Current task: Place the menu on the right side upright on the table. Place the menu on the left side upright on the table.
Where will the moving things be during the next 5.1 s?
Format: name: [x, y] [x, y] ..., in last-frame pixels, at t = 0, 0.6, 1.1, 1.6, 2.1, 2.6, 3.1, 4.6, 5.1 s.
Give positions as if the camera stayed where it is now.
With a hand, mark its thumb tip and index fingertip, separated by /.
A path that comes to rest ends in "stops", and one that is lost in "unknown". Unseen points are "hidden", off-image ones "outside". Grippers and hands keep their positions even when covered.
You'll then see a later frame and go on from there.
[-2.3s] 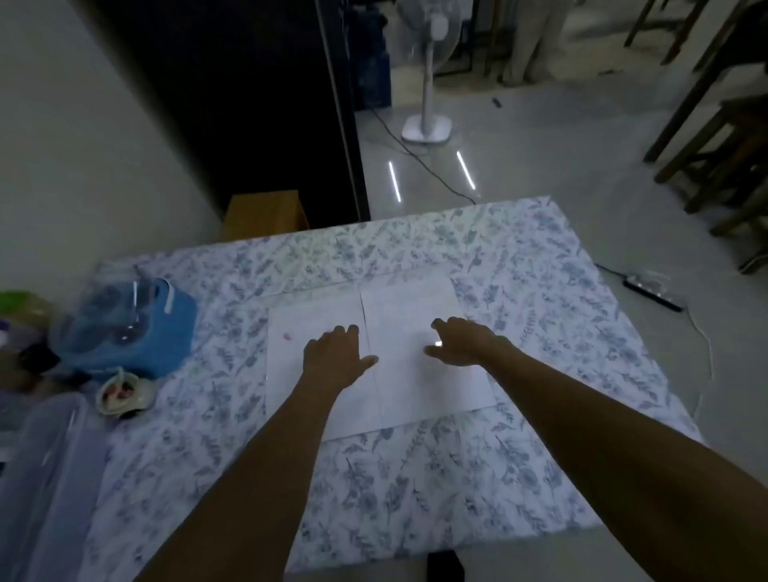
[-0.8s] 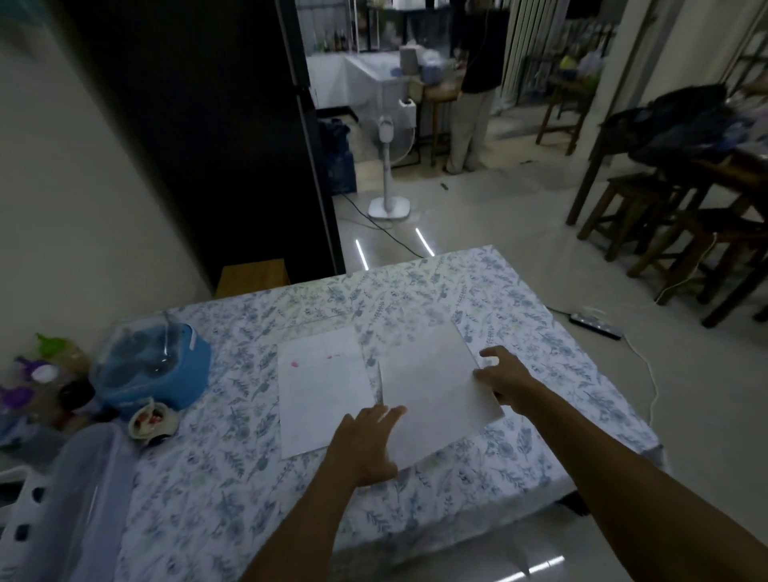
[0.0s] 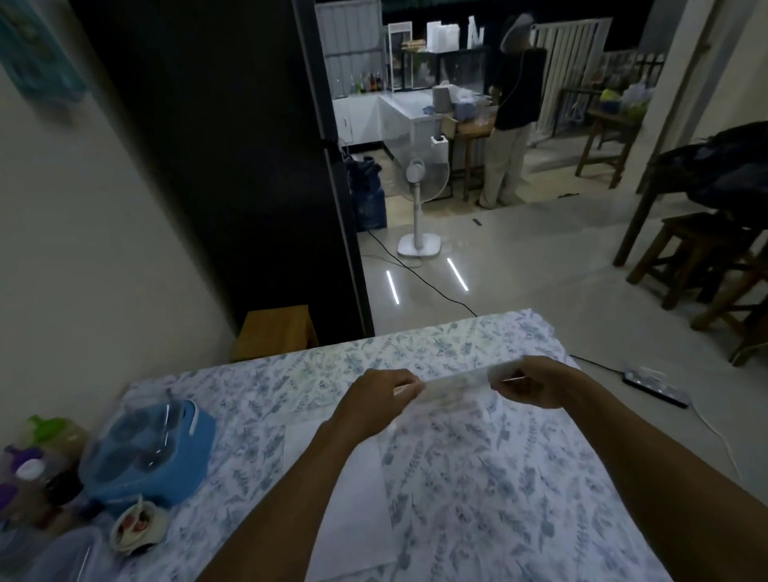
Thai food menu in acrylic stand: [456, 386] [439, 359] [433, 362] stops
Chinese food menu in acrylic stand: [348, 494] [348, 494] [348, 494] [348, 494] [348, 494] [323, 497] [308, 475] [308, 401] [308, 401]
left hand: [422, 378]/[422, 387] [408, 326]/[406, 308] [406, 362]/[394, 320] [303, 510]/[291, 457] [306, 563]/[282, 525] [237, 555]/[252, 533] [221, 510]/[226, 507] [236, 418]/[224, 393] [267, 434]/[262, 407]
right hand: [499, 377]/[492, 378] [479, 360]/[473, 351] [463, 381]/[468, 373] [381, 505]/[399, 482] [373, 528]/[392, 512] [392, 537]/[366, 516] [360, 474]/[362, 477] [357, 373]/[362, 370] [392, 411]/[400, 397]

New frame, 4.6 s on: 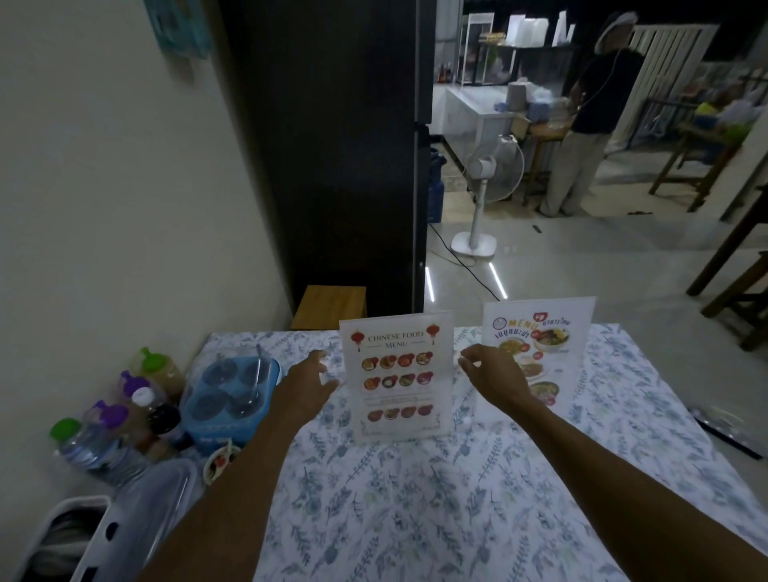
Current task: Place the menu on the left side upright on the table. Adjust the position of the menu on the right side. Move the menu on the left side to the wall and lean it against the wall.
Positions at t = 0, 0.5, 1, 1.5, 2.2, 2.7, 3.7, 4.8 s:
Thai food menu in acrylic stand: [536, 359] [536, 359] [536, 359] [523, 361] [580, 305] [600, 287] stops
left hand: [339, 382]/[326, 356] [387, 402]/[378, 376] [488, 407]/[475, 381] [502, 394]/[471, 382] [560, 327]/[533, 323] [562, 316]/[551, 312] [563, 328]/[551, 324] [404, 423]/[386, 411]
right hand: [461, 359]/[463, 357] [519, 402]/[523, 390] [599, 420]/[603, 410] [559, 390]/[573, 378] [616, 328]/[619, 325] [629, 314]/[632, 313] [648, 332]/[656, 337] [506, 433]/[517, 417]

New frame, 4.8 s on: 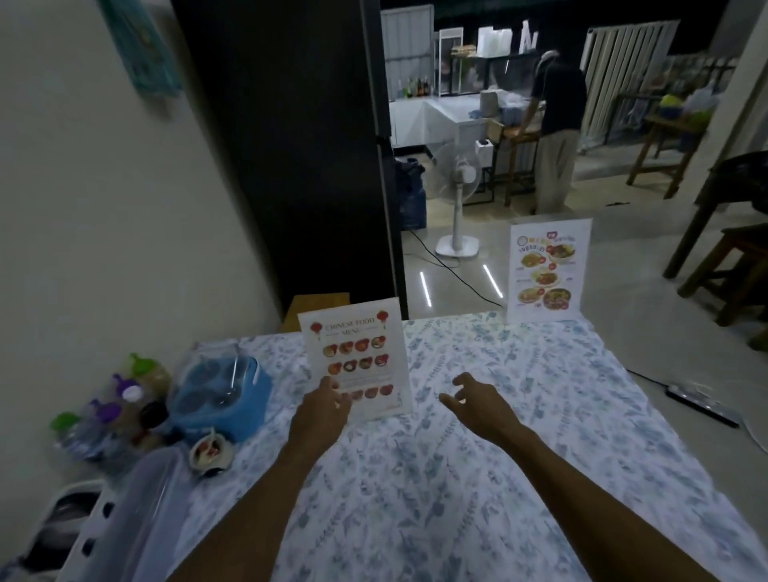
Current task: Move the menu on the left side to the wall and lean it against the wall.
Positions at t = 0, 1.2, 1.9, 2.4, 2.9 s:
Chinese food menu in acrylic stand: [359, 364] [332, 308] [206, 312] [204, 311] [193, 306]
left hand: [351, 392]/[338, 385] [304, 304]/[295, 296] [179, 310]/[163, 302] [180, 326]/[172, 331] [174, 318]/[166, 322]
right hand: [439, 394]/[454, 382] [366, 316]/[365, 315] [238, 316]/[238, 308] [231, 320]/[233, 313] [226, 329]/[233, 315]

